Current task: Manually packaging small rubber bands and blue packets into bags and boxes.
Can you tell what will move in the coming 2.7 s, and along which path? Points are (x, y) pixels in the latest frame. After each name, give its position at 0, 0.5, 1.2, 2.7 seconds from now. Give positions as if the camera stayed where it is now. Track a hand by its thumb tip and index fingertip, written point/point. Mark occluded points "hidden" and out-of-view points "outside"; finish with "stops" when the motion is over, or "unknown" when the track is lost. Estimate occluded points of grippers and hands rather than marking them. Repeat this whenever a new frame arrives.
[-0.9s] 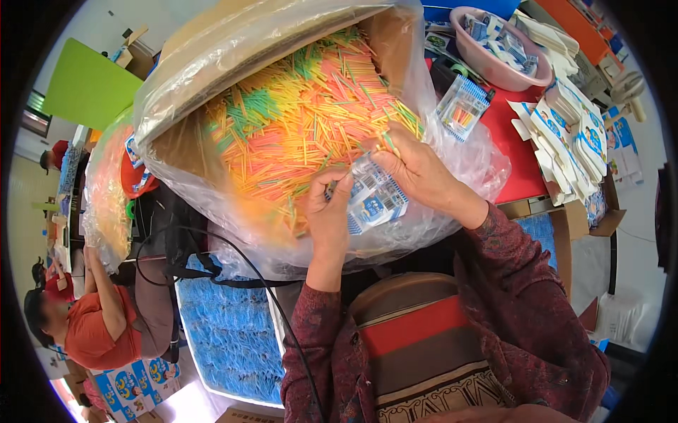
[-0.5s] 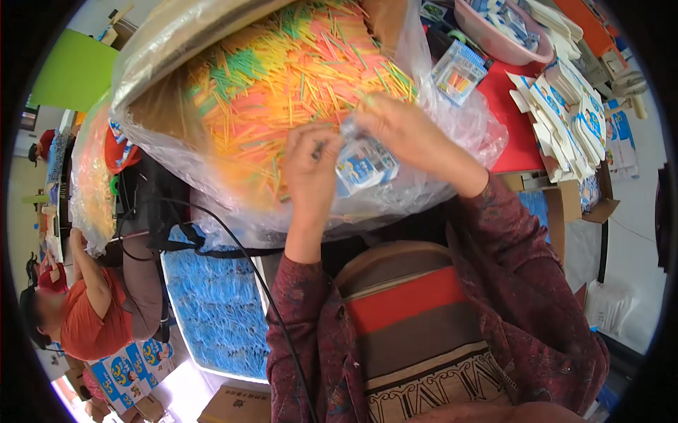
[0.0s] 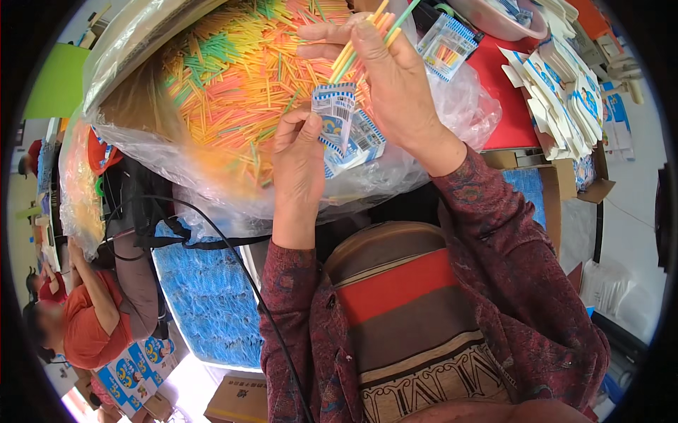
small bunch of colored sticks: (366, 38) (342, 62) (348, 62) hidden
right hand: (366, 21)/(333, 33) (324, 70)/(306, 74) (341, 58)/(319, 72) (320, 84)/(308, 71)

